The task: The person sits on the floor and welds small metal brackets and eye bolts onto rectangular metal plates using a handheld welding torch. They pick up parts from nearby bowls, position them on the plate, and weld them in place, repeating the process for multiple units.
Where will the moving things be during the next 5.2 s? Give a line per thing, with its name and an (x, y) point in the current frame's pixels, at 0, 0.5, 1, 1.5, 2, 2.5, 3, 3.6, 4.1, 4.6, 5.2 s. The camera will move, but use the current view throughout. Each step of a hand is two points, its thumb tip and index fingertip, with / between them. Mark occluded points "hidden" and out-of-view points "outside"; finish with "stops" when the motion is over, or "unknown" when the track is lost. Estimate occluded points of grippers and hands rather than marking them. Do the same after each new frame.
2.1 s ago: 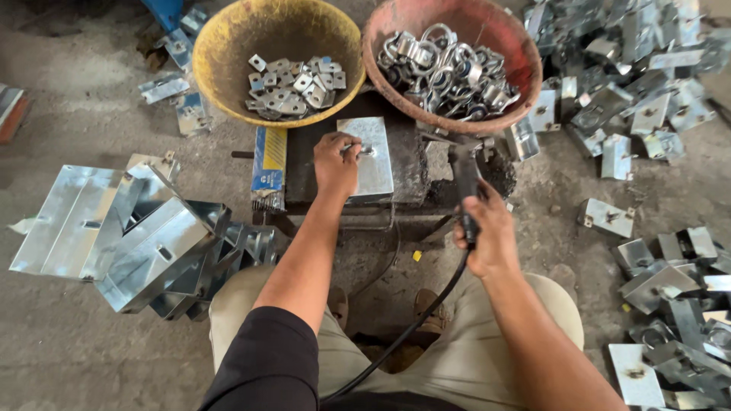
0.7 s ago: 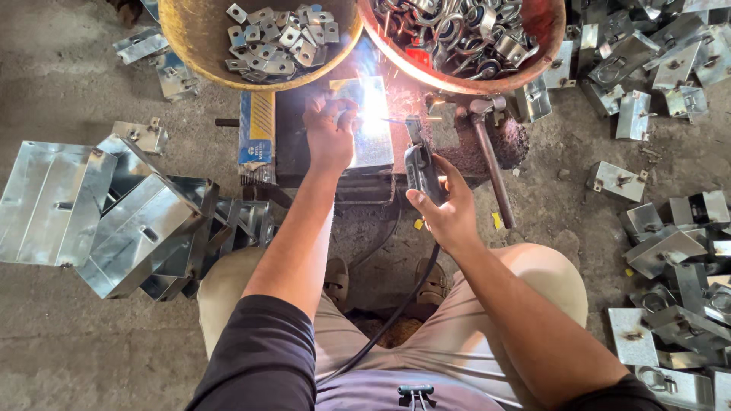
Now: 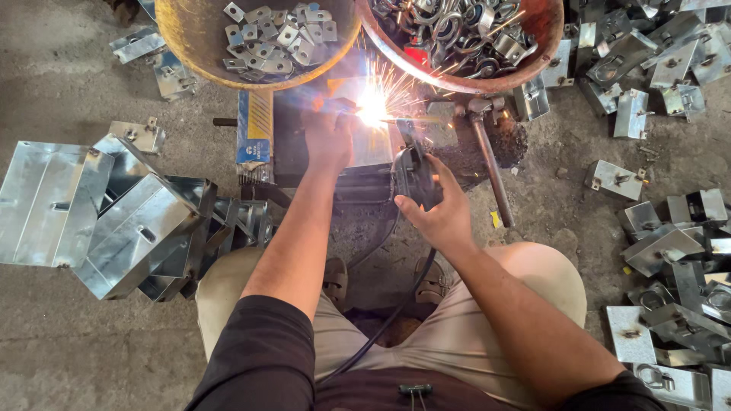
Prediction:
black welding electrode holder with cable: (413, 177) (411, 176) (437, 165) (453, 161) (453, 172) (474, 169) (479, 178) (462, 193) (440, 201) (442, 207) (436, 200)
rectangular metal plate with ring latch: (362, 122) (362, 122) (362, 122) (362, 122) (332, 131) (358, 139) (366, 141) (374, 151) (374, 153) (372, 150) (368, 151)
left hand: (347, 115)/(352, 107) (345, 118)/(350, 111) (350, 113)/(352, 112) (341, 133)/(310, 115) (368, 175)/(305, 152) (313, 195)/(385, 187) (326, 192)/(385, 184) (329, 196)/(323, 125) (332, 200)/(325, 127) (332, 194)/(324, 123) (329, 195)/(324, 124)
right hand: (399, 200)/(427, 157) (395, 203)/(425, 155) (413, 187)/(449, 142) (439, 181)/(468, 148) (440, 195)/(463, 163) (476, 182)/(484, 157) (490, 193)/(481, 166) (448, 211)/(468, 176) (427, 227)/(452, 183) (426, 229)/(451, 183) (423, 223)/(446, 180)

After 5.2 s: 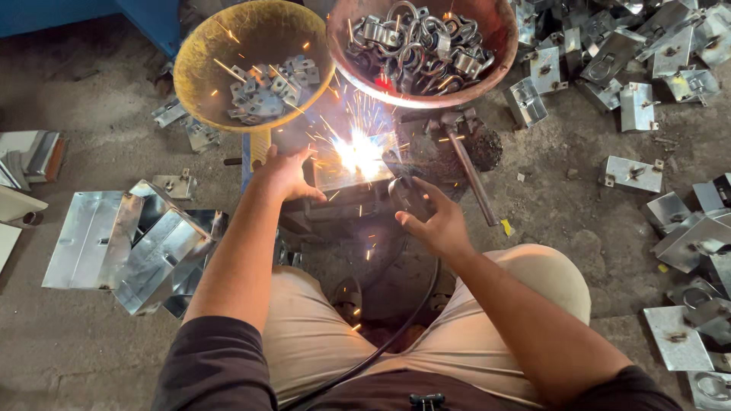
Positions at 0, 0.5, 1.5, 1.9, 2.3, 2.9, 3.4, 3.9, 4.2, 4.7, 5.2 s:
black welding electrode holder with cable: (409, 195) (409, 194) (434, 176) (360, 222) (365, 218) (359, 215) (359, 215) (358, 217) (359, 217) (433, 160) (476, 162)
left hand: (321, 204)/(314, 144) (325, 203)/(314, 143) (345, 204)/(315, 168) (400, 267)/(402, 247) (398, 272)/(398, 253) (392, 269)/(390, 258) (391, 267)/(393, 256) (392, 266)/(394, 254) (397, 266)/(400, 254) (396, 261)/(394, 233) (326, 154)/(323, 146)
right hand: (399, 216)/(417, 177) (403, 215)/(417, 179) (438, 194)/(438, 160) (374, 243)/(362, 215) (374, 237)/(363, 210) (370, 233)/(361, 207) (368, 234)/(358, 207) (368, 233)/(357, 207) (371, 233)/(358, 207) (449, 178)/(442, 142) (504, 144)/(467, 154)

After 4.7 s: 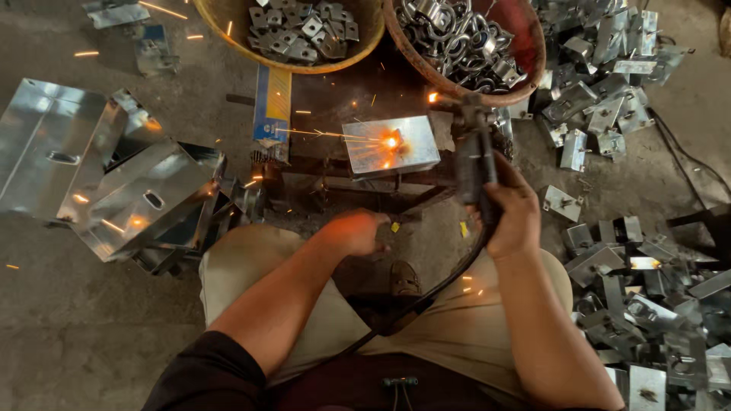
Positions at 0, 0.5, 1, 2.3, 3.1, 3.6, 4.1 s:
black welding electrode holder with cable: (476, 166) (499, 178) (489, 165) (485, 158) (421, 183) (401, 189) (398, 185)
small metal bracket with hole: hidden hidden hidden hidden (369, 188) (374, 196) (378, 204)
left hand: (389, 251)/(388, 223) (368, 126)/(362, 117) (317, 55)/(295, 41) (259, 19)/(256, 14) (364, 195)/(365, 199) (377, 210)/(373, 214) (375, 209)/(369, 210)
right hand: (491, 186)/(489, 151) (529, 169)/(492, 168) (511, 161)/(485, 159) (504, 158)/(481, 151) (430, 209)/(432, 173) (403, 206)/(405, 180) (404, 207)/(404, 175)

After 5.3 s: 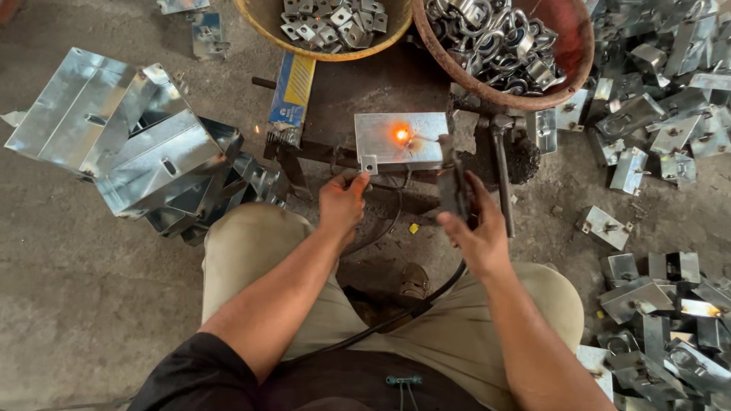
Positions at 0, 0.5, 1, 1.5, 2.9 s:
black welding electrode holder with cable: (453, 188) (422, 206) stops
right hand: (442, 219)/(468, 180) (404, 234)/(435, 189) (397, 230)/(418, 184) (401, 227)/(428, 185) (406, 227)/(423, 189)

